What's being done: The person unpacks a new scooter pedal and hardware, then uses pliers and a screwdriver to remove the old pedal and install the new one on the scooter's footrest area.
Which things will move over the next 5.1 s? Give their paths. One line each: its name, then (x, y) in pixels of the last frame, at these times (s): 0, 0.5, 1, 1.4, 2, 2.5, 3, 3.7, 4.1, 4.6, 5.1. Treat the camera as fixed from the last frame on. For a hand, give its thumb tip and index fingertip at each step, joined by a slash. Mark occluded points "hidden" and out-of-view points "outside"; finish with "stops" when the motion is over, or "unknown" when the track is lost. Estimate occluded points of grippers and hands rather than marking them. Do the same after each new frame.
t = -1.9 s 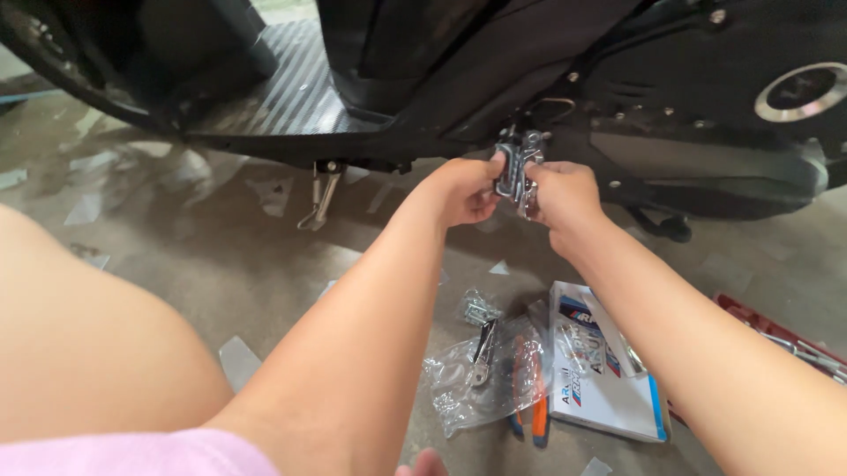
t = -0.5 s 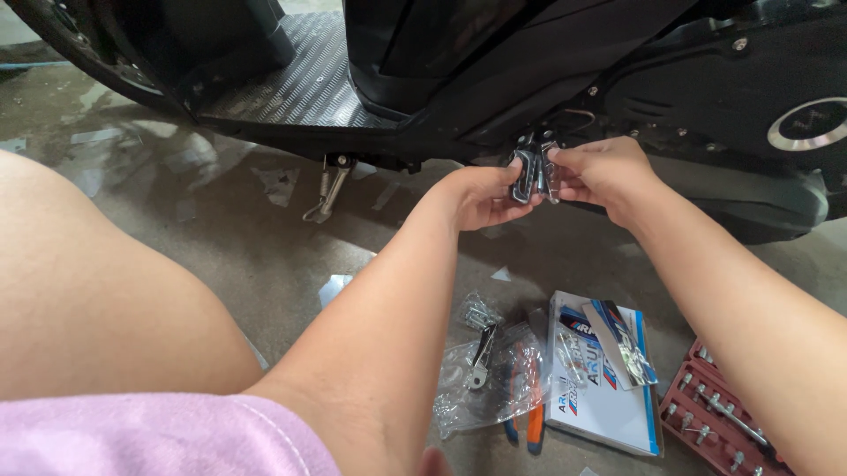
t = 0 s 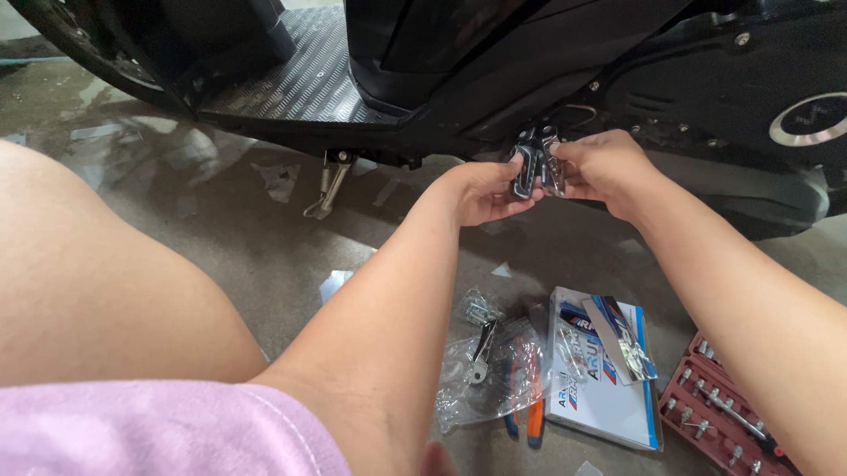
new chrome and black foot pedal: (552, 164) (573, 147) (581, 125) (585, 121) (551, 162) (548, 161) (546, 160) (579, 138) (581, 129) (583, 127) (591, 226)
left hand: (520, 153)/(534, 176) (519, 154)/(532, 172) (519, 153)/(533, 173) (518, 153)/(532, 173) (525, 155)/(534, 183) (523, 156)/(530, 179) (522, 155)/(528, 177) (520, 154)/(541, 181) (519, 154)/(541, 180) (519, 154)/(540, 180) (497, 209)/(528, 227)
right hand: (556, 146)/(552, 161) (577, 131)/(577, 156) (612, 110)/(608, 115) (622, 92)/(617, 104) (545, 177)/(561, 168) (538, 175)/(562, 166) (534, 174)/(562, 163) (609, 114)/(593, 120) (620, 102)/(599, 107) (615, 100)/(610, 102) (621, 252)/(619, 248)

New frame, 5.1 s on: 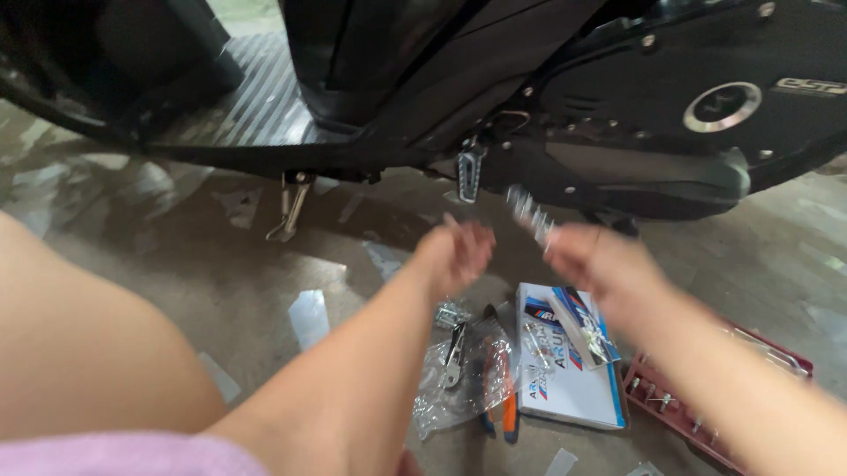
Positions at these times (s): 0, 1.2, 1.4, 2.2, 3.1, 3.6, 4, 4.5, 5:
new chrome and black foot pedal: (532, 217) (550, 354) (546, 345) (458, 341) (391, 303) (378, 291) (347, 302) (351, 316) (351, 316)
new chrome and black foot pedal: (454, 356) (476, 355) (473, 356) (292, 307) (283, 292) (337, 283) (325, 291) (318, 293) (311, 294)
large clear plastic bag: (463, 378) (478, 382) (471, 378) (306, 328) (298, 309) (350, 297) (340, 303) (338, 319) (338, 319)
left hand: (449, 211)/(480, 225) (462, 376)/(447, 351) (459, 382)/(448, 349) (300, 319)/(281, 325) (292, 303)/(275, 311) (342, 303)/(331, 305) (336, 308)/(321, 308) (314, 306)/(301, 307) (363, 290)/(353, 279)
right hand: (560, 237)/(559, 235) (529, 378)/(534, 374) (528, 370)/(534, 370) (454, 369)/(458, 358) (386, 328)/(394, 317) (373, 316)/(386, 308) (360, 329)/(365, 309) (391, 318)/(382, 301) (445, 320)/(452, 307)

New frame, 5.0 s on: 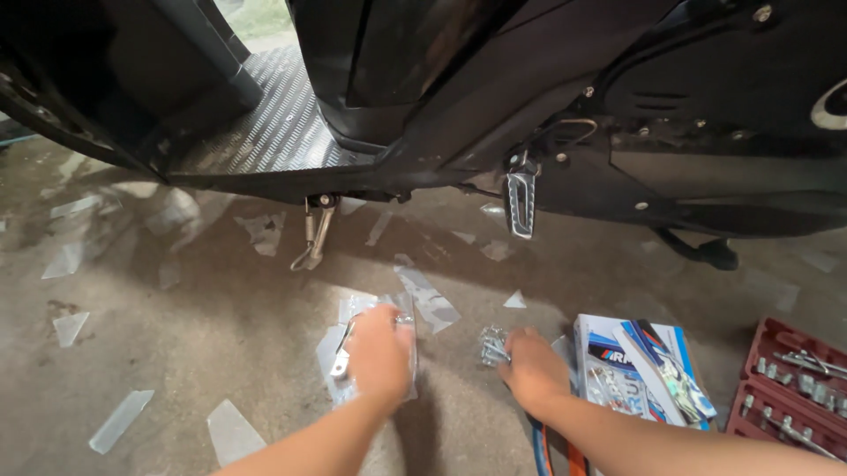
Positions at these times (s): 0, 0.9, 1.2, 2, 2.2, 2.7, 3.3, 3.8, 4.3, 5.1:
new chrome and black foot pedal: (344, 354) (377, 387) stops
small clear bag of bolts: (495, 346) (647, 299) (731, 306) (714, 336) (705, 351) (720, 333) (706, 364) (724, 296) (818, 260) outside
left hand: (404, 333)/(393, 319) (650, 272)/(687, 295) (791, 301)/(797, 317) (829, 322)/(819, 361) (845, 334)/(826, 365) (831, 331)/(802, 347) (812, 374)/(781, 376) (815, 288)/(791, 304) outside unknown
right hand: (503, 366)/(510, 350) (705, 299)/(708, 289) (842, 309)/(828, 305) outside outside outside outside/(829, 368) outside outside unknown

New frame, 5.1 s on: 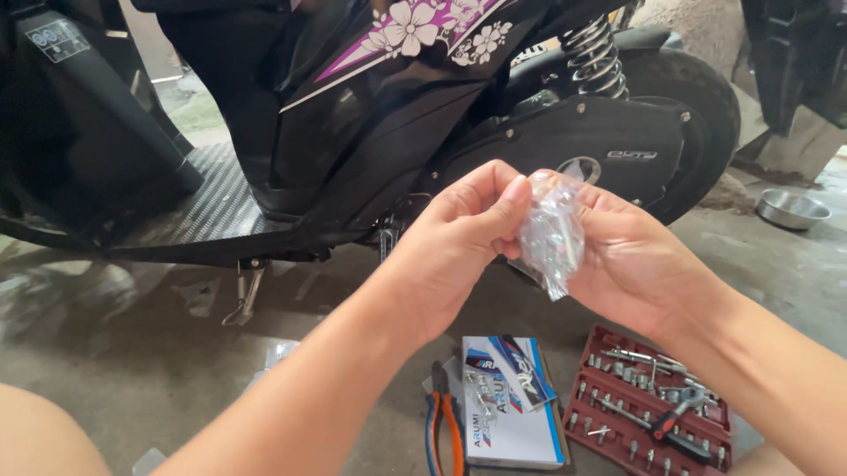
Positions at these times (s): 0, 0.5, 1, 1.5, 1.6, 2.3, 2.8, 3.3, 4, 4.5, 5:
small clear bag of bolts: (553, 234) (553, 217) (551, 214) (564, 189) (565, 191) (505, 219) (420, 230) (369, 371) stops
orange and blue pliers: (442, 420) (442, 420) (442, 420) (442, 420) (442, 420) (442, 420) (442, 420) (442, 396) (433, 359) (434, 310) (434, 409)
left hand: (528, 183)/(526, 212) (532, 150)/(532, 174) (532, 161)/(546, 203) (523, 133)/(530, 152) (516, 148)/(524, 159) (505, 185)/(528, 198) (408, 220)/(427, 223) (362, 369)/(363, 369) (388, 211)/(406, 235) stops
right hand: (550, 189)/(525, 197) (584, 149)/(553, 169) (546, 175)/(515, 199) (584, 132)/(541, 153) (597, 122)/(552, 136) (549, 179)/(536, 180) (518, 215)/(501, 235) (427, 428)/(445, 377) (452, 327)/(444, 342) (440, 294)/(453, 295) (425, 404)/(440, 381)

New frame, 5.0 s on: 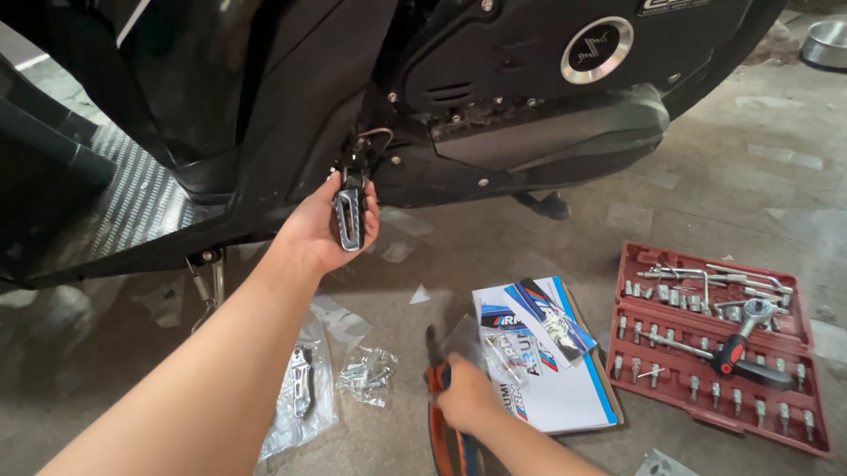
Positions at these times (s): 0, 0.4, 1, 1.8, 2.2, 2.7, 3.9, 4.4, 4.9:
orange and blue pliers: (447, 403) (447, 410) (440, 374) (430, 231) (416, 217) (417, 214) (435, 219) (413, 214) (440, 215)
left hand: (334, 174)/(365, 186) (323, 175)/(357, 193) (349, 166)/(342, 199) (324, 184)/(353, 216) (322, 183)/(349, 214) (322, 184)/(348, 211) (319, 182)/(341, 209) stops
right hand: (436, 398)/(450, 364) (426, 356)/(426, 344) (441, 342)/(441, 339) (479, 204)/(473, 212) (472, 204)/(464, 203) (476, 210)/(466, 206) (474, 226)/(464, 218) (466, 223)/(460, 212) (475, 220)/(471, 208)

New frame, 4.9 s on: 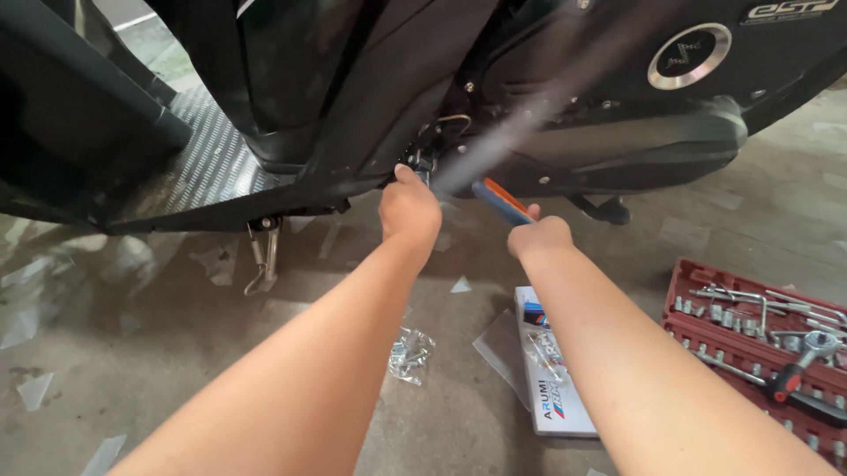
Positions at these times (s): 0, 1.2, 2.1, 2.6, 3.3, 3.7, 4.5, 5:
orange and blue pliers: (511, 206) (478, 190) (512, 194) (508, 193) (518, 180) (520, 189) (472, 397) (496, 362)
left hand: (397, 162)/(411, 190) (397, 162)/(413, 192) (396, 159)/(408, 188) (396, 163)/(408, 193) (395, 160)/(408, 189) (394, 162)/(406, 191) (428, 155)/(414, 194) (431, 158)/(413, 197)
right hand: (535, 218)/(532, 205) (524, 207)/(522, 194) (545, 205)/(540, 204) (542, 205)/(538, 203) (557, 197)/(555, 193) (553, 199)/(550, 192) (452, 364)/(471, 360) (499, 343)/(503, 339)

